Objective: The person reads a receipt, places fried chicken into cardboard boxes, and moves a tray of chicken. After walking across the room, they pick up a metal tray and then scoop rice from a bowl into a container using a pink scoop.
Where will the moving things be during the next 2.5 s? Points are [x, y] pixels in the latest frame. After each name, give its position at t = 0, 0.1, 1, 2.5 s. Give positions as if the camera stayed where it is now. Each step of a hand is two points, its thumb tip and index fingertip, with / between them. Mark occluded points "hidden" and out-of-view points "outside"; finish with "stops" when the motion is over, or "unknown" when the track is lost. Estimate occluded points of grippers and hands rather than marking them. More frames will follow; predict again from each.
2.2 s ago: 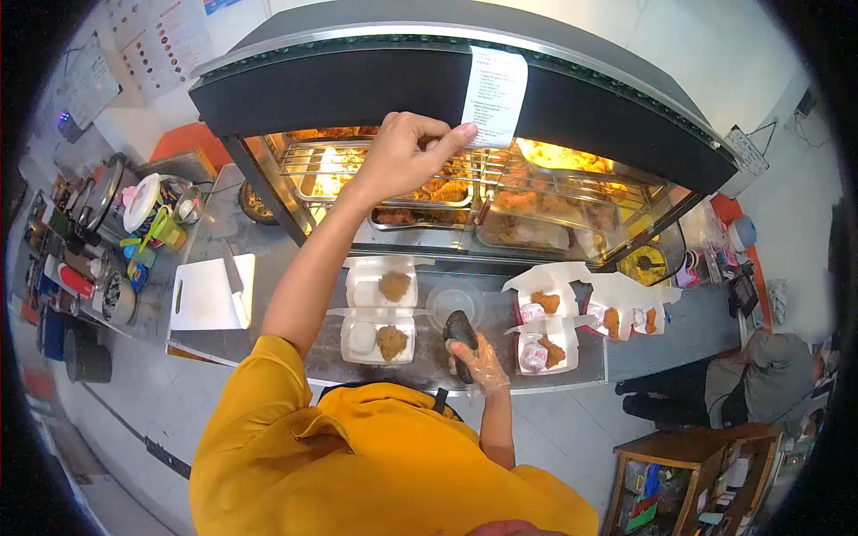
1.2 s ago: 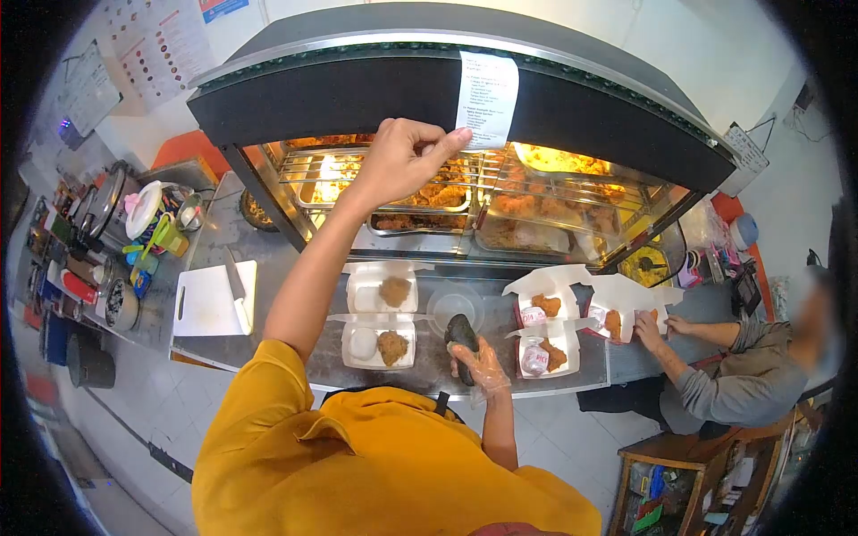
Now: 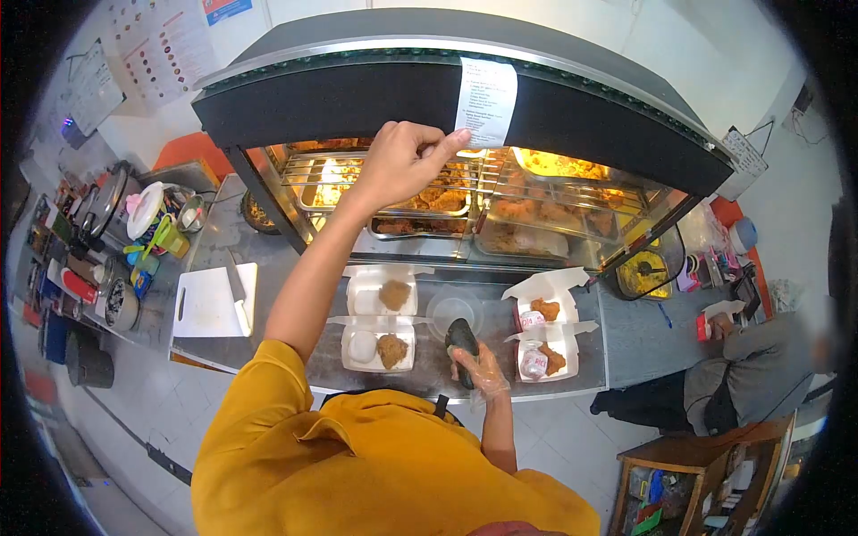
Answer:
white paper receipt: [485, 103] [485, 103] [488, 89] [309, 304]
dark stone pestle: [461, 347] [461, 347] [464, 348] [381, 290]
left hand: [464, 136]/[428, 167] [463, 135]/[428, 167] [477, 104]/[433, 65] [295, 312]/[290, 285]
right hand: [456, 351]/[462, 346] [455, 352]/[463, 345] [458, 353]/[464, 346] [381, 301]/[391, 281]

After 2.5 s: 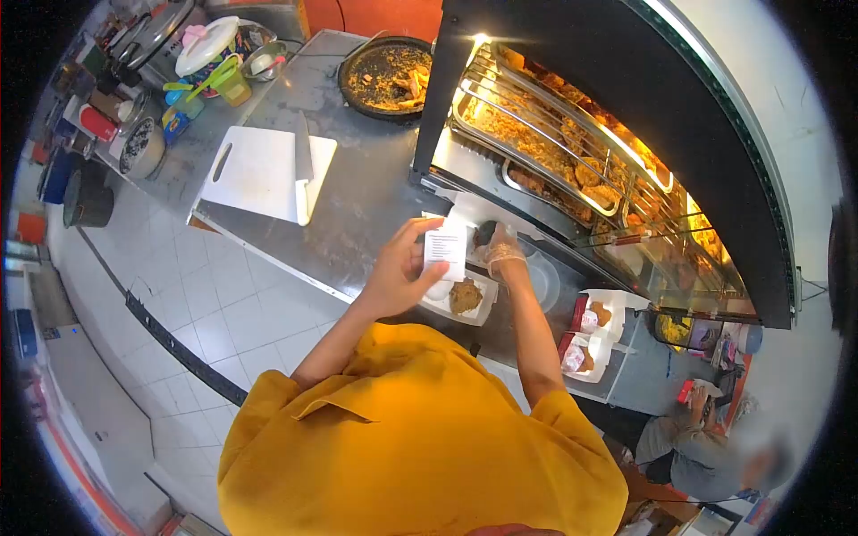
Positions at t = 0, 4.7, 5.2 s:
white paper receipt: [445, 249] [600, 279] [373, 241]
dark stone pestle: [485, 236] hidden [430, 207]
left hand: [441, 262]/[441, 226] [606, 291]/[626, 268] [368, 248]/[363, 205]

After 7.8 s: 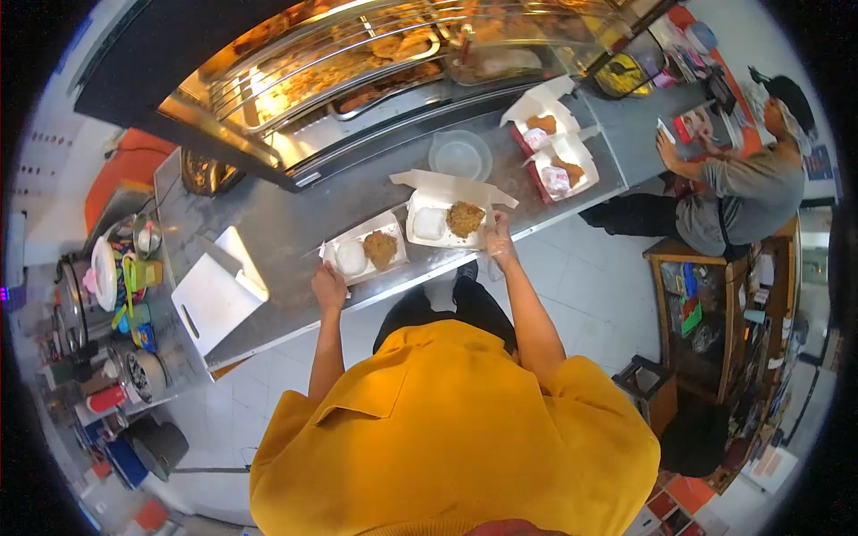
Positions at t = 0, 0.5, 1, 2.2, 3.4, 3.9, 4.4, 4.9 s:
white paper receipt: [326, 255] [373, 250] [372, 302] [433, 199] [464, 200] [454, 194] [451, 198] [453, 201]
cardboard box with plain rice and chicken: [448, 220] [498, 195] [460, 207] [467, 138] stops
cardboard box with plain rice and chicken: [366, 252] [417, 247] [414, 281] [484, 184] [498, 179] stops
left hand: [331, 264]/[329, 269] [381, 260]/[378, 266] [386, 309]/[386, 312] [452, 210]/[446, 210] [490, 256]/[420, 173] [482, 249]/[409, 164] [479, 255]/[410, 168] [484, 259]/[414, 172]
right hand: [488, 226]/[490, 214] [532, 189]/[532, 188] [488, 185]/[478, 161] [557, 199]/[552, 188] [509, 213]/[507, 212] [510, 215]/[511, 213] [505, 216]/[511, 215] [512, 221]/[513, 216]

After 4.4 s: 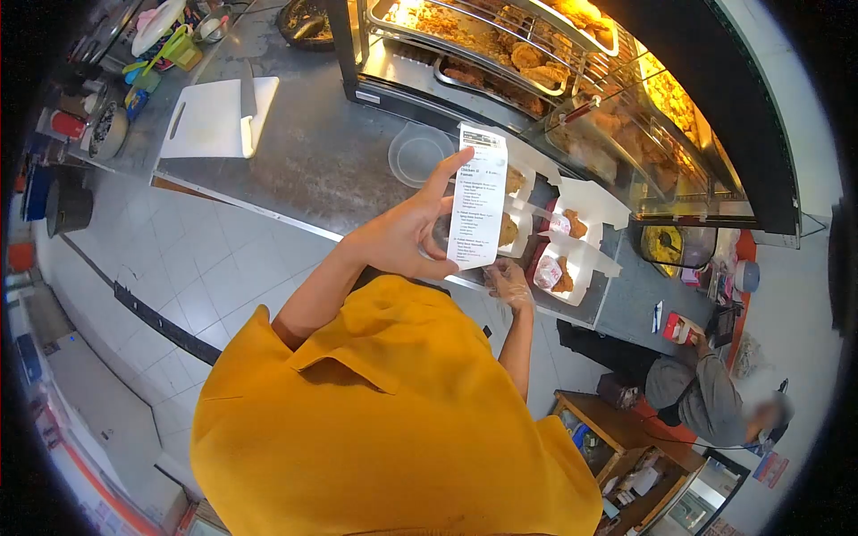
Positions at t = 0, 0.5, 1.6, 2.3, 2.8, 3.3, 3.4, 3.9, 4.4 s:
white paper receipt: [477, 197] [476, 202] [507, 232] [525, 261] [493, 221] [463, 182] [454, 174] [486, 171] [568, 242]
sliding glass door: [637, 150] [637, 150] [637, 150] [632, 151] [634, 146] [632, 143] [630, 143] [600, 122] [514, 78]
sliding glass door: [621, 141] [621, 141] [621, 141] [621, 141] [621, 141] [621, 141] [621, 141] [571, 107] [481, 60]
left hand: [456, 263]/[469, 145] [457, 270]/[467, 152] [490, 300]/[500, 189] [509, 320]/[520, 217] [478, 288]/[480, 174] [451, 253]/[450, 134] [441, 243]/[439, 123] [463, 226]/[484, 133] [546, 267]/[577, 219]
right hand: [487, 263]/[491, 268] [489, 272]/[492, 269] [564, 279]/[579, 271] [678, 206]/[680, 211] [694, 215]/[699, 219] [676, 206]/[683, 205] [675, 204]/[680, 203] [665, 192]/[674, 186] [604, 157]/[608, 153]

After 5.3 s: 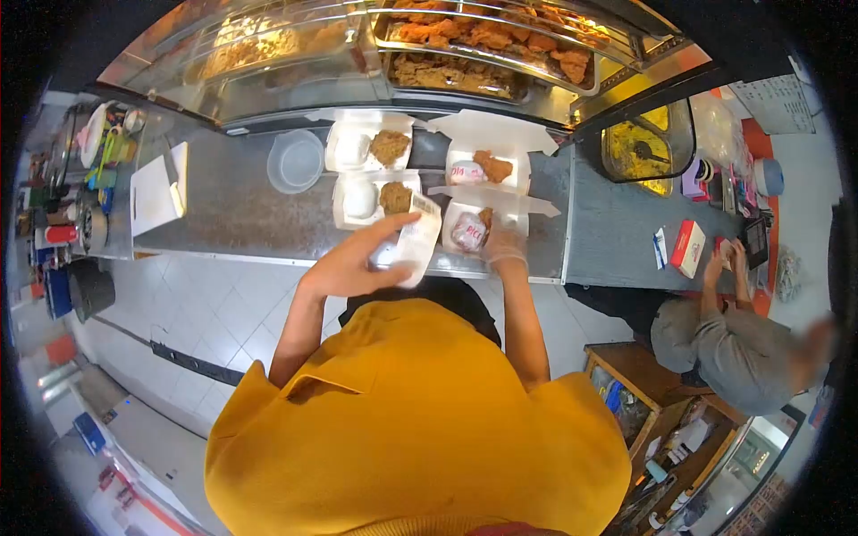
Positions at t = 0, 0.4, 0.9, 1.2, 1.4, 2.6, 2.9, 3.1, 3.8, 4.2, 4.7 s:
white paper receipt: [417, 241] [389, 246] [372, 265] [365, 275] [357, 269] [193, 125] [201, 115] [197, 119] [306, 126] [341, 107] [179, 190]
fried chicken piece: [488, 221] [489, 225] [533, 50] hidden hidden hidden hidden hidden hidden hidden hidden
fried chicken piece: [492, 166] [492, 166] [492, 166] [492, 166] [487, 160] [542, 43] hidden hidden hidden hidden hidden
metal tray of fried chicken: [305, 71] [305, 71] [305, 71] [305, 71] [305, 71] [305, 71] [305, 71] [305, 71] [305, 71] [305, 71] [341, 69]
sliding glass door: [255, 67] [255, 67] [255, 67] [255, 67] [255, 67] [255, 67] [255, 67] [255, 67] [501, 47] [550, 78] [550, 78]
sliding glass door: [239, 70] [239, 70] [239, 70] [239, 70] [239, 70] [239, 70] [248, 64] [248, 62] [418, 38] [459, 39] [426, 69]
left hand: [409, 272]/[418, 216] [388, 282]/[386, 222] [370, 297]/[359, 239] [365, 307]/[355, 248] [358, 304]/[348, 248] [187, 128]/[165, 120] [190, 107]/[161, 103] [186, 111]/[165, 100] [302, 116]/[282, 57] [331, 111]/[331, 49] [173, 190]/[175, 173]
right hand: [483, 237]/[497, 220] [478, 243]/[493, 215] [542, 78]/[527, 41] [513, 110]/[518, 80] [476, 176]/[485, 166] [524, 51]/[531, 35] [463, 109]/[480, 86] [397, 162]/[418, 142] [361, 170]/[380, 159] [294, 178]/[303, 166] [312, 79]/[313, 76]

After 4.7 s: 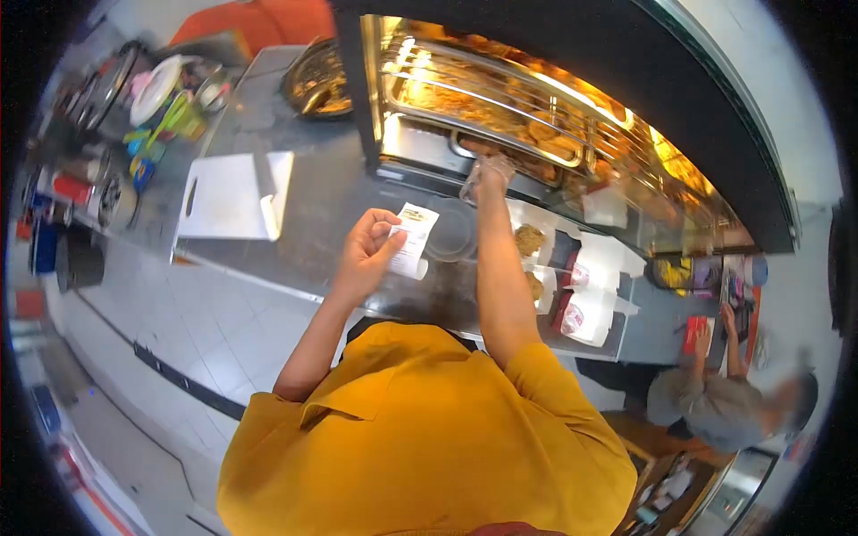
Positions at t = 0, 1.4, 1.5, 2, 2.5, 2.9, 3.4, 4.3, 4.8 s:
white paper receipt: [412, 240] [350, 252] [353, 249] [356, 246] stops
metal tray of fried chicken: [509, 158] [458, 201] [462, 199] [467, 196] [468, 197] [468, 198] [466, 197] stops
left hand: [404, 236]/[402, 214] [351, 305]/[334, 206] [353, 303]/[334, 202] [356, 299]/[335, 199] [360, 298]/[342, 199] stops
right hand: [477, 154]/[480, 152] [439, 229]/[433, 245] [439, 231]/[432, 245] [437, 236]/[430, 247] [438, 237]/[429, 248] [438, 237]/[427, 248] [437, 235]/[426, 241] [434, 223]/[428, 229] [436, 217]/[429, 226]

